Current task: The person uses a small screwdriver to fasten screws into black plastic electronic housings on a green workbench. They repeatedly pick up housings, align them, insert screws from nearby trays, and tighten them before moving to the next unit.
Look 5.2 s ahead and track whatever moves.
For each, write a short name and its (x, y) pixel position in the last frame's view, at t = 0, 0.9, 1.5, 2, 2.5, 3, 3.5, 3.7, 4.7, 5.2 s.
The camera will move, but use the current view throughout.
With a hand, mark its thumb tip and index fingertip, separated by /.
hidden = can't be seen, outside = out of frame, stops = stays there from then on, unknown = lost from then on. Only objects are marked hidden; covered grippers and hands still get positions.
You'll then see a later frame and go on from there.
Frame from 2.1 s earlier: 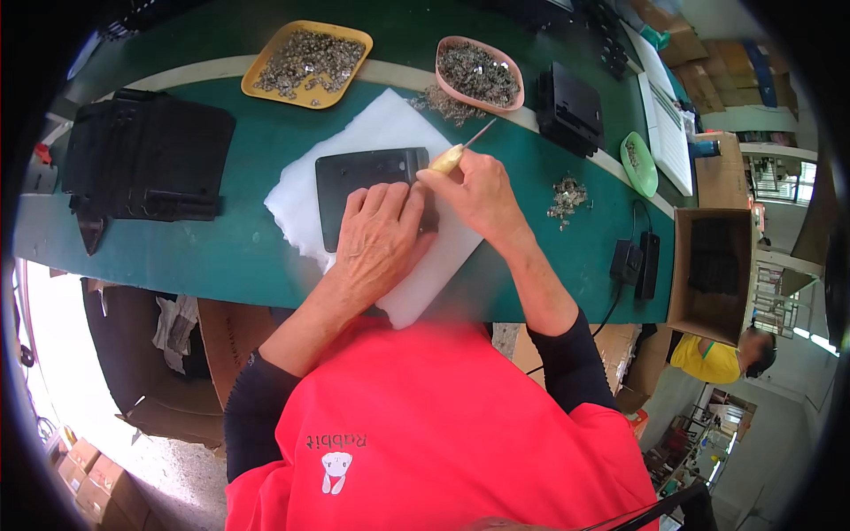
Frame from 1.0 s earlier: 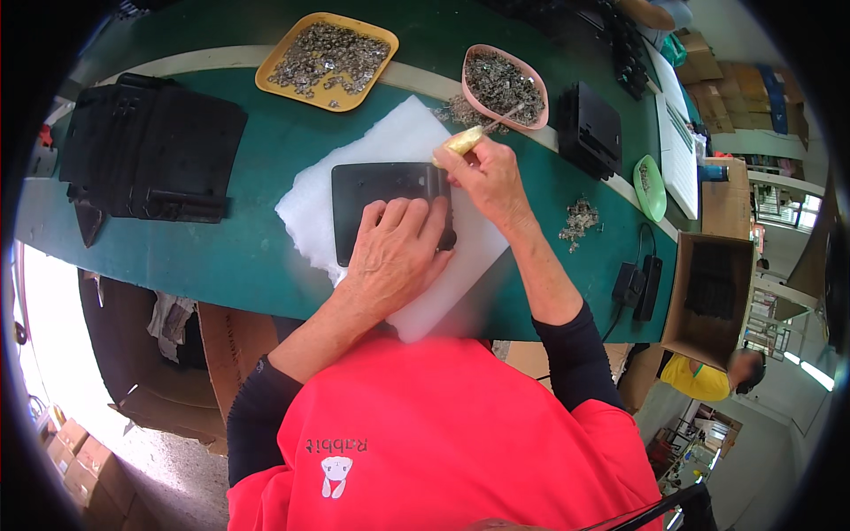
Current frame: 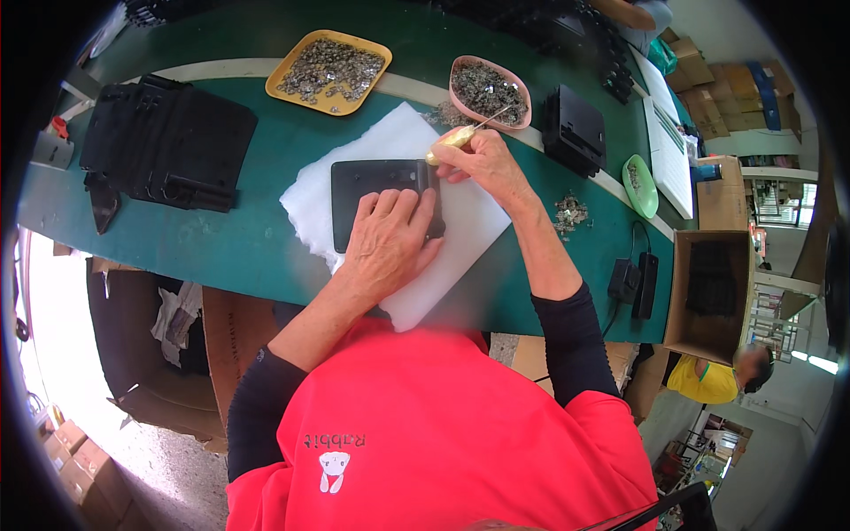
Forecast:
yellow-handled screwdriver: (465, 134) (404, 152) (471, 184) (590, 185) (521, 189) (532, 205) (535, 204) (531, 202) (489, 134) (580, 211)
black plastic housing: (382, 203) (384, 198) (425, 175) (578, 130) (580, 124) stops
black plastic housing: (207, 150) (207, 150) (207, 150) (207, 150) (207, 150) (207, 150) (217, 156) (254, 162) (296, 186) (293, 176)
left hand: (431, 241)/(431, 194) (420, 234)/(424, 209) (409, 232)/(428, 203) (544, 159)/(567, 150) (554, 136)/(570, 129) (514, 130)/(528, 111) (204, 128)/(195, 109) (232, 131)/(218, 111) (291, 165)/(267, 130) (278, 151)/(286, 142)
right hand: (433, 148)/(434, 154) (402, 166)/(416, 163) (453, 189)/(453, 205) (575, 170)/(563, 175) (503, 183)/(495, 182) (530, 189)/(509, 187) (531, 188)/(513, 186) (523, 189)/(508, 185) (482, 134)/(487, 140) (571, 207)/(571, 206)

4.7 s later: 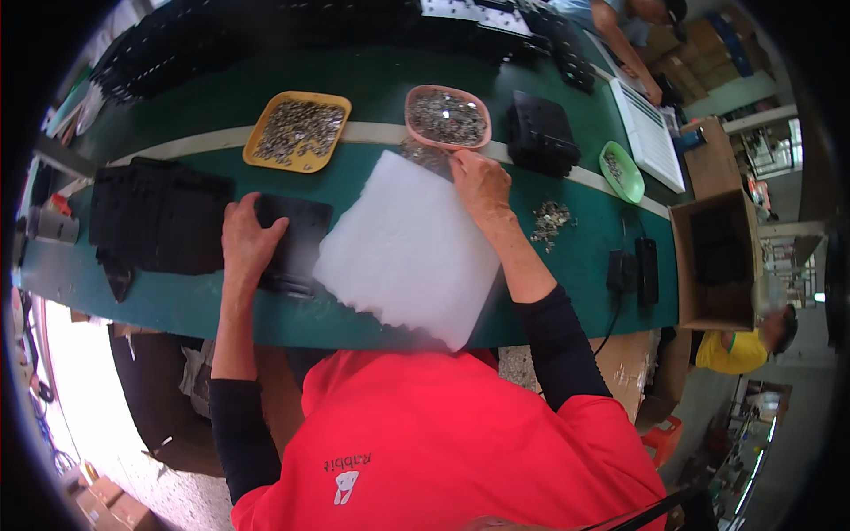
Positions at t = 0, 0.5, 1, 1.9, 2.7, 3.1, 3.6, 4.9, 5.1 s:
yellow-handled screwdriver: (458, 158) (562, 213) (542, 234) (540, 231) (495, 209) (485, 217) (462, 213) (447, 196) (442, 188)
black plastic housing: (287, 243) (282, 235) (278, 207) (301, 205) (394, 240) (400, 263) (411, 269) stops
left hand: (281, 223)/(254, 194) (266, 212)/(272, 203) (241, 197)/(240, 189) (280, 204)/(266, 187) (347, 278)/(363, 260) (356, 288)/(368, 275) (407, 281)/(404, 247) (413, 284)/(405, 247) (414, 269)/(407, 230)
right hand: (452, 160)/(457, 164) (552, 211)/(552, 209) (534, 236)/(537, 229) (522, 226)/(523, 227) (470, 218)/(473, 218) (457, 226)/(460, 226) (431, 214)/(438, 209) (425, 220)/(434, 213) (423, 212)/(430, 210)

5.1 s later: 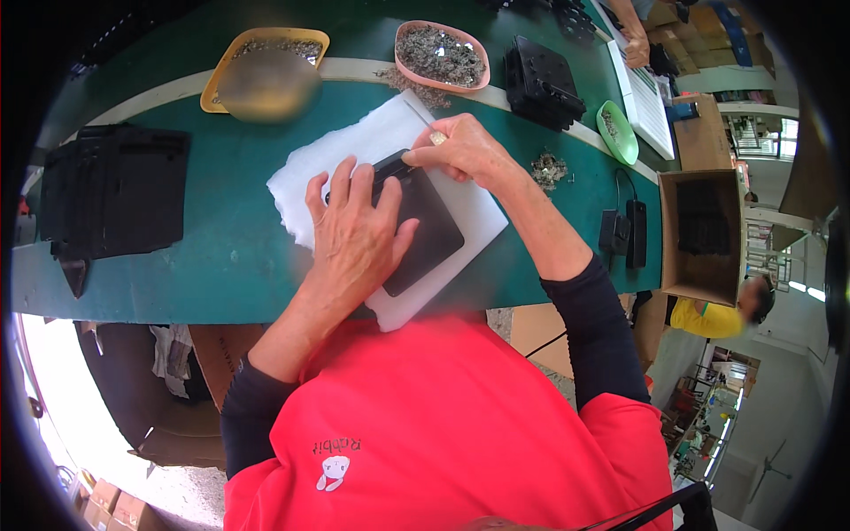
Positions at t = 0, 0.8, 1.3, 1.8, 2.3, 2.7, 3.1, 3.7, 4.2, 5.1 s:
yellow-handled screwdriver: (433, 133) (429, 186) (432, 183) (425, 184) (424, 184) (419, 187) (414, 186) (425, 183) (433, 182) (426, 185)
black plastic housing: (400, 223) (404, 226) (407, 224) (412, 226) (416, 231) stops
left hand: (401, 224)/(393, 180) (411, 231)/(396, 183) (405, 218)/(396, 180) (405, 215)/(396, 179) (389, 210)/(385, 178) (390, 214)/(385, 179) (393, 217)/(376, 176) stops
right hand: (410, 159)/(417, 157) (436, 205)/(427, 172) (444, 207)/(429, 168) (440, 203)/(430, 174) (446, 194)/(422, 169) (436, 203)/(423, 176) (421, 202)/(426, 188) (421, 182)/(418, 176) (456, 192)/(440, 183) (433, 198)/(437, 192)

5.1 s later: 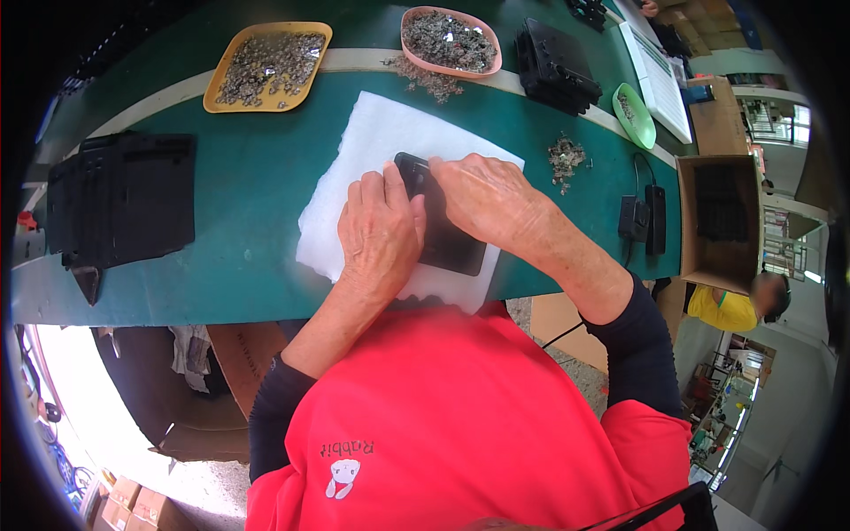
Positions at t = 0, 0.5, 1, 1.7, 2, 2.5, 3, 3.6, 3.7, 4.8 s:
yellow-handled screwdriver: (441, 174) (465, 158) (487, 143) (439, 88) (432, 96) (444, 86) (462, 119) (457, 127) (461, 128) (449, 159)
black plastic housing: (436, 216) (442, 215) (436, 215) (389, 230) (387, 222) (387, 222) (387, 222) (387, 222) (387, 222) (367, 219)
white foam sheet: (406, 203) (406, 203) (406, 203) (384, 207) stops
left hand: (414, 203)/(391, 164) (416, 198)/(396, 160) (399, 190)/(394, 157) (366, 191)/(381, 161) (343, 148)/(348, 134) (282, 86)/(285, 87) (268, 80)/(272, 69) (306, 232)/(308, 221) (311, 240)/(313, 228) (379, 178)/(380, 167)
right hand: (449, 187)/(453, 180) (456, 173)/(453, 175) (466, 151)/(462, 150) (429, 88)/(427, 88) (441, 92)/(439, 93) (440, 88)/(443, 85) (436, 129)/(437, 124) (424, 137)/(429, 145) (425, 138)/(429, 147) (409, 171)/(416, 179)

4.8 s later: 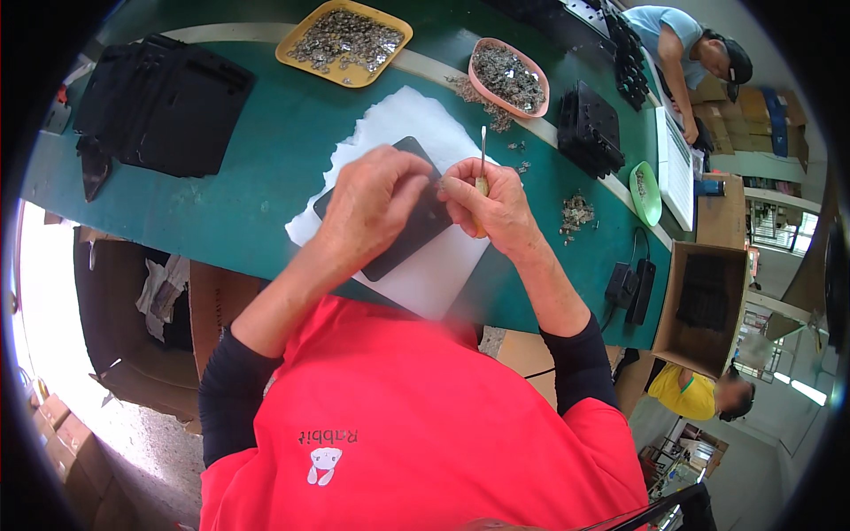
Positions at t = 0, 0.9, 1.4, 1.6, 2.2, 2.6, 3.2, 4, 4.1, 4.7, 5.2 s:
yellow-handled screwdriver: (481, 179) (468, 188) (450, 187) (449, 186) (449, 180) (467, 179) (436, 208) (438, 201) (439, 200) (442, 190) (444, 181)
left hand: (415, 175)/(418, 166) (411, 178)/(406, 175) (406, 181)/(400, 178) (412, 178)/(403, 176) (412, 183)/(414, 176) (410, 179)/(416, 170) (400, 195)/(420, 181) (404, 206)/(421, 189) (406, 206)/(422, 190) (401, 155)/(395, 154) (413, 161)/(409, 168)
right hand: (442, 179)/(446, 188) (449, 183)/(449, 181) (440, 187)/(442, 187) (439, 188)/(441, 186) (440, 189)/(443, 186) (464, 194)/(459, 180) (451, 236)/(444, 200) (447, 231)/(447, 190) (446, 230)/(449, 192) (442, 218)/(444, 220) (423, 185)/(417, 195)

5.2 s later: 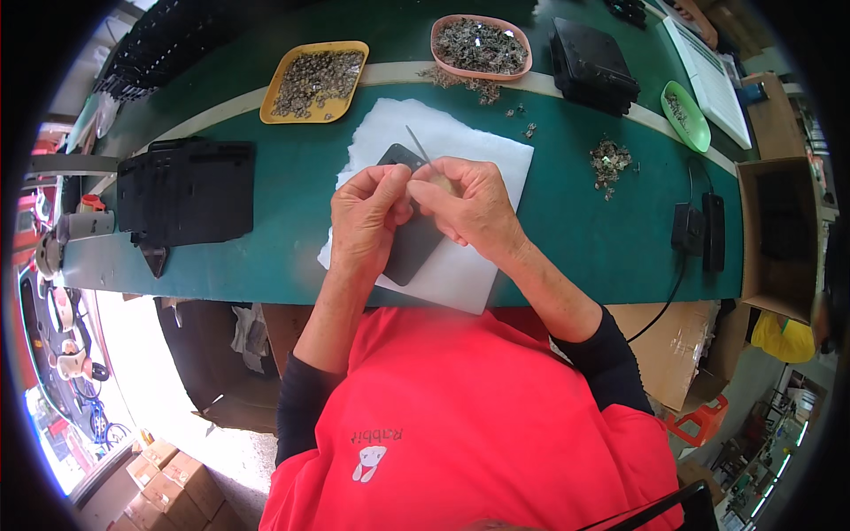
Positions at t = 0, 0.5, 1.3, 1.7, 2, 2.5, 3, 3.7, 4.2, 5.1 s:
yellow-handled screwdriver: (436, 177) (430, 177) (443, 194) (443, 196) (429, 188) (419, 178) (421, 183) (416, 175) (414, 174) (479, 153)
black plastic housing: (402, 216) (402, 216) (398, 218) (398, 217) (400, 217) (402, 217) (405, 216) (405, 215) (410, 216) (406, 199)
left hand: (400, 169)/(403, 175) (393, 180)/(401, 185) (380, 173)/(378, 171) (383, 168)/(380, 168) (388, 168)/(386, 163) (392, 194)/(393, 169) (393, 189)/(392, 166) (395, 183)/(383, 158) (397, 182)/(386, 160) (388, 145)/(379, 147)
right hand: (414, 188)/(416, 198) (408, 192)/(409, 196) (430, 200)/(431, 199) (431, 200)/(432, 200) (442, 198)/(432, 179) (438, 203)/(426, 175) (426, 193)/(427, 182) (440, 192)/(423, 173) (437, 193)/(423, 177) (478, 158)/(470, 149)

